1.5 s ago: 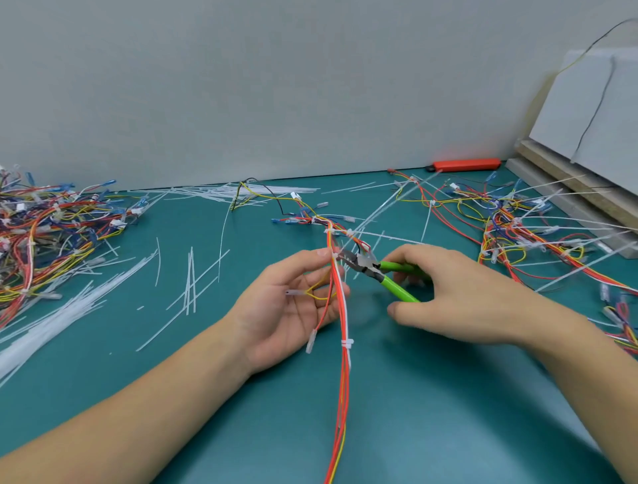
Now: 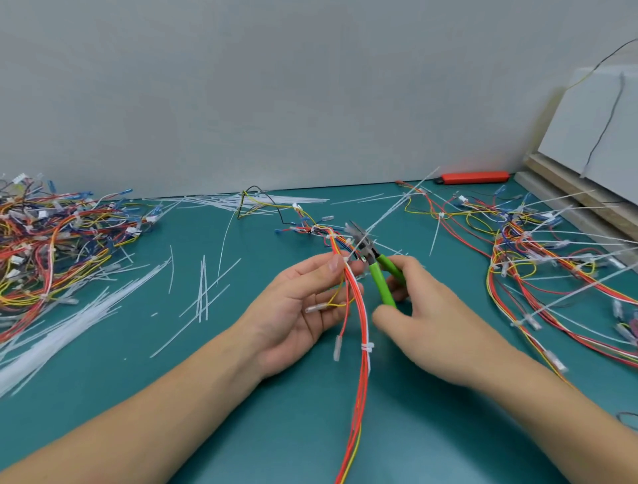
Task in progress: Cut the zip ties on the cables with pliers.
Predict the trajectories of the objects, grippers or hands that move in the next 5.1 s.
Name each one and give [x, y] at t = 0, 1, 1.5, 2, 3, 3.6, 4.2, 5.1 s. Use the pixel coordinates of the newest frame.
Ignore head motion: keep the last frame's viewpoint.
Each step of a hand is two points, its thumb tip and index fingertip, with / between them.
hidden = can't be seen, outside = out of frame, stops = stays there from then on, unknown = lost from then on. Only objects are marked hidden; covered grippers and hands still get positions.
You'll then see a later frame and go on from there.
green-handled cutting pliers: [374, 259] [373, 280] [374, 279] [376, 278] [379, 280] [378, 281] [380, 284] [384, 283]
red and yellow wire harness: [361, 307] [347, 312] [344, 310] [349, 310] [340, 314] [341, 315] [345, 317] [348, 316]
left hand: [349, 265]/[356, 259] [343, 275]/[356, 268] [346, 275]/[360, 262] [343, 272]/[358, 267] [346, 273]/[355, 272] [345, 273]/[358, 271] [352, 275]/[363, 273] [354, 279]/[365, 274]
right hand: [373, 309]/[372, 271] [373, 299]/[367, 283] [371, 296]/[380, 294] [375, 295]/[382, 294] [373, 288]/[403, 297] [368, 291]/[372, 282] [372, 291]/[398, 305] [386, 292]/[408, 303]

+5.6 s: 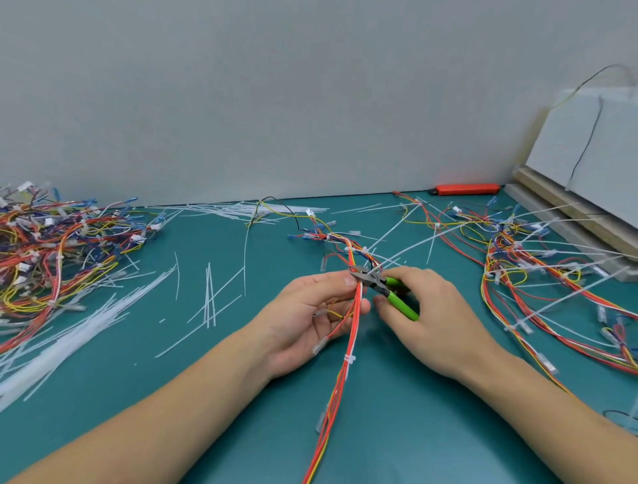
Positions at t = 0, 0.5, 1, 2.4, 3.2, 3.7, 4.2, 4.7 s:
left hand: [357, 284]/[365, 285] [352, 279]/[364, 271] [357, 282]/[366, 273] [358, 284]/[370, 277] [358, 284]/[369, 278] [358, 283]/[368, 275] [357, 284]/[368, 277] [359, 285]/[370, 280]
right hand: [376, 300]/[374, 289] [375, 291]/[403, 301] [375, 301]/[373, 292] [378, 295]/[406, 307] [381, 301]/[379, 297] [378, 294]/[402, 303] [379, 300]/[371, 291] [378, 296]/[401, 309]

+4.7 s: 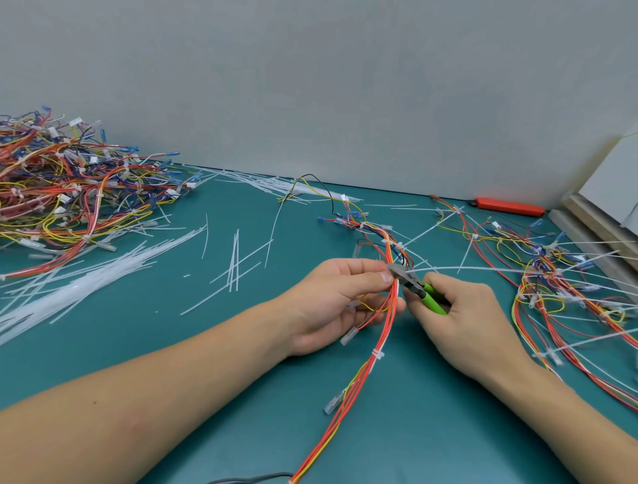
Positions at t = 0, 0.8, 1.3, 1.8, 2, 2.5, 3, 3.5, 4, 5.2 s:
right hand: [405, 296]/[429, 313] [407, 298]/[402, 292] [406, 296]/[421, 308] [406, 298]/[399, 285] [403, 295]/[422, 310] [407, 301]/[398, 282] [404, 293]/[416, 307] [408, 302]/[399, 288] [407, 296]/[409, 301] [405, 293]/[434, 315]

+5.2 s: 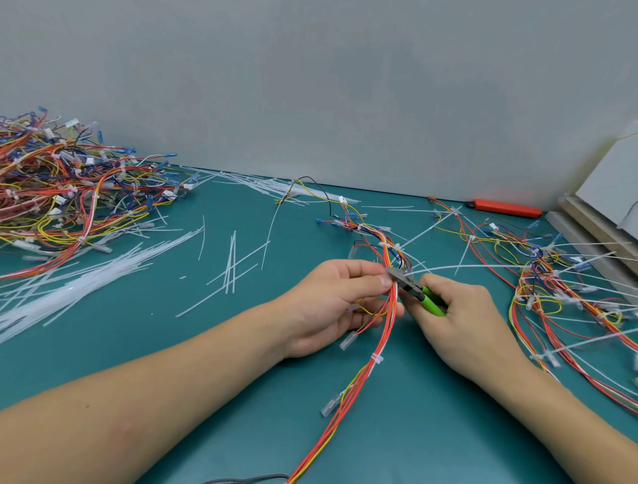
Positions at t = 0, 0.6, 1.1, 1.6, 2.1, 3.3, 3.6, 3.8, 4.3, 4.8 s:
right hand: [402, 295]/[431, 316] [402, 300]/[396, 284] [401, 293]/[431, 315] [407, 304]/[402, 294] [404, 295]/[431, 313] [406, 297]/[421, 311] [405, 303]/[398, 291] [407, 303]/[399, 292] [410, 301]/[427, 310] [410, 304]/[405, 300]

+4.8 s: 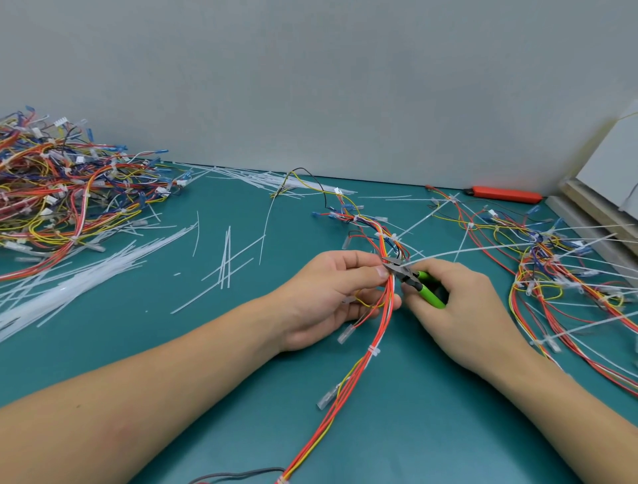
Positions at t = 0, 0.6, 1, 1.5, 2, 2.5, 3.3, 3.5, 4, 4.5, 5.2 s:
right hand: [408, 294]/[402, 290] [411, 293]/[412, 296] [411, 297]/[400, 275] [400, 281]/[432, 303] [407, 296]/[395, 275] [401, 285]/[425, 304] [399, 286]/[431, 308] [402, 286]/[422, 305] [410, 294]/[398, 280] [406, 289]/[419, 305] [401, 285]/[426, 305]

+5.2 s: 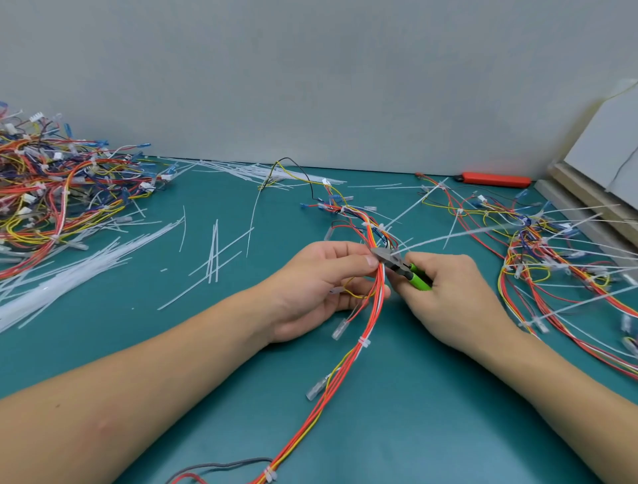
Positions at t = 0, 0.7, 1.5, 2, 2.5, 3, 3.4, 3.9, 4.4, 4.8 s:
right hand: [391, 273]/[415, 291] [397, 280]/[392, 277] [397, 280]/[386, 263] [397, 279]/[413, 288] [398, 281]/[387, 261] [395, 277]/[407, 287] [397, 278]/[394, 276] [399, 278]/[411, 287] [398, 282]/[387, 267] [398, 280]/[391, 271]

